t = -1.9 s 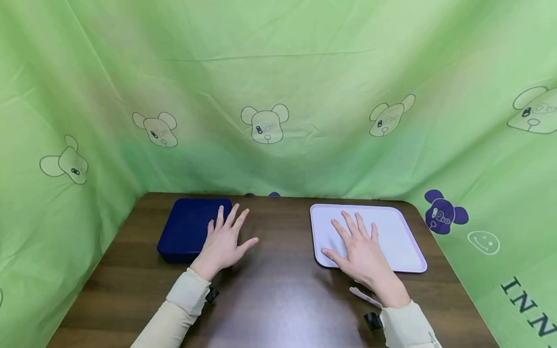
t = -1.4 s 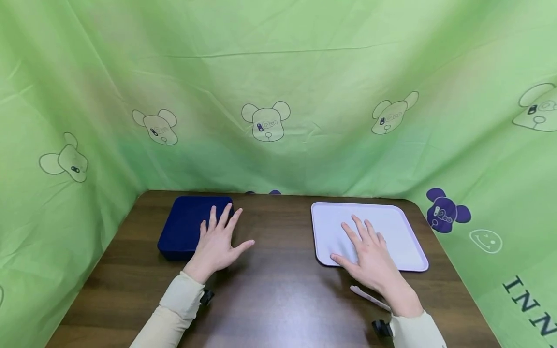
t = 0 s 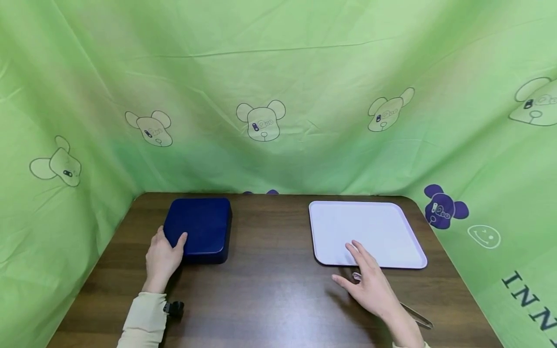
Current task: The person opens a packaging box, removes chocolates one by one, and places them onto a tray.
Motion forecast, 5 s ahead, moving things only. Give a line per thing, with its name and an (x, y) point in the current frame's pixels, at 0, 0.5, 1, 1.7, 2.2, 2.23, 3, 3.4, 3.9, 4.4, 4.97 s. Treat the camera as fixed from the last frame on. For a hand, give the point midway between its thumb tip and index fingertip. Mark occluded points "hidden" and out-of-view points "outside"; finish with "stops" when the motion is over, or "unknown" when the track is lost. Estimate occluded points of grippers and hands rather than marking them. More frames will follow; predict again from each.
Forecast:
dark blue tin box base: (195, 240) (207, 246) (228, 255) (260, 255) (269, 243) stops
dark blue square lid: (195, 225) (207, 232) (227, 243) (260, 243) (269, 232) stops
left hand: (186, 230) (197, 237) (219, 245) (253, 246) (266, 234) (266, 234) (251, 231) (253, 236) (253, 237) (251, 238) (252, 233)
right hand: (354, 260) (328, 254) (305, 246) (302, 239) (310, 228) (310, 227) (317, 226) (317, 228) (315, 231) stops

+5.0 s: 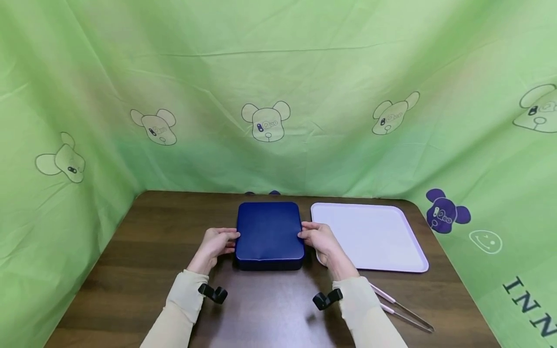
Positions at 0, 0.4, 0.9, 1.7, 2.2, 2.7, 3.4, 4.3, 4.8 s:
dark blue square lid: (270, 230) (270, 231) (270, 229) (270, 229) (269, 229) (270, 224) (269, 222) (270, 210) (268, 203)
left hand: (254, 233) (254, 230) (254, 229) (254, 228) (253, 225) (251, 223) (250, 218) (250, 207) (248, 204)
right hand: (314, 230) (314, 227) (313, 226) (315, 229) (314, 227) (316, 220) (318, 216) (319, 206) (318, 202)

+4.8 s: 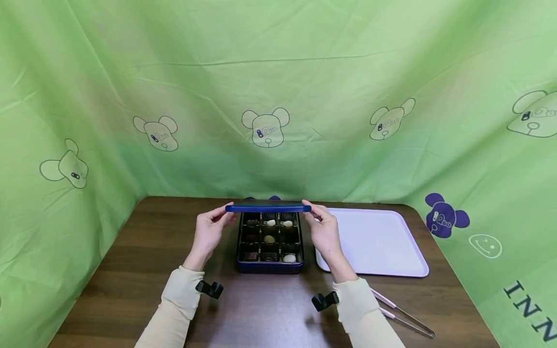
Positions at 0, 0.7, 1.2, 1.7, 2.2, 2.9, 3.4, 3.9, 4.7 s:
dark blue square lid: (268, 207) (267, 204) (268, 207) (266, 213) (264, 221) (242, 217) (212, 214) (182, 219) (183, 235)
left hand: (248, 208) (248, 209) (248, 211) (247, 213) (246, 219) (224, 216) (193, 213) (164, 220) (166, 233)
right hand: (318, 206) (319, 207) (318, 211) (315, 216) (311, 222) (289, 217) (260, 214) (227, 218) (221, 237)

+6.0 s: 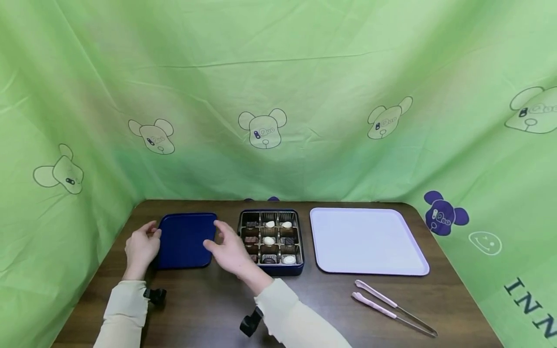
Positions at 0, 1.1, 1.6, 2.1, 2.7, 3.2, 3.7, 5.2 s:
pink-tipped metal tongs: (393, 309) (393, 309) (393, 309) (393, 309) (391, 306) (393, 293) (390, 259) (286, 207)
left hand: (172, 226) (250, 224) (252, 228) stops
right hand: (224, 229) (356, 244) (379, 272) (387, 290) (390, 299) (392, 285) (394, 251) (290, 207)

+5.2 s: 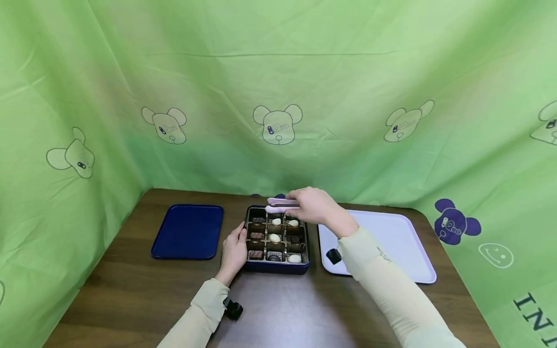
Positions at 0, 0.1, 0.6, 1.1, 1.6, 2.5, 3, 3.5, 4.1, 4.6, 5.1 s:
pink-tipped metal tongs: (297, 206) (292, 207) (274, 211) (267, 212) (263, 215) (263, 215) (268, 206) (286, 199) (328, 195) (350, 204) (352, 214)
dark square chocolate: (259, 220) (259, 220) (259, 220) (259, 220) (258, 221) (258, 221) (257, 211) (270, 201) (312, 196) (334, 205) (340, 216)
right hand: (300, 206) (296, 209) (286, 216) (277, 217) (274, 218) (276, 221) (281, 210) (301, 202) (341, 200) (363, 208) (365, 218)

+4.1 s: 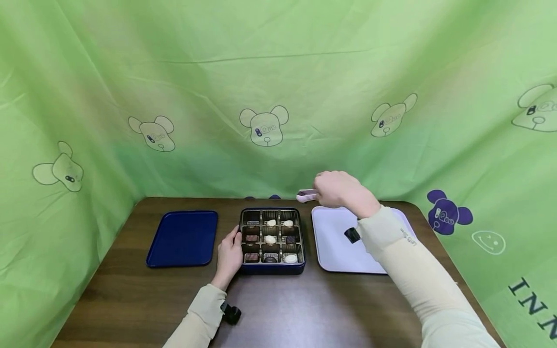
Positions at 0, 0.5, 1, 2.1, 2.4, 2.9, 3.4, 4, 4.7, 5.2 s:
pink-tipped metal tongs: (319, 193) (341, 201) (344, 211) (341, 215) (340, 216) (340, 214) (337, 200) (323, 193) (308, 193) (293, 198)
dark square chocolate: (302, 195) (325, 203) (332, 214) (330, 220) stops
right hand: (332, 197) (354, 205) (357, 214) (352, 219) (352, 219) (354, 217) (352, 204) (337, 196) (318, 197) (304, 201)

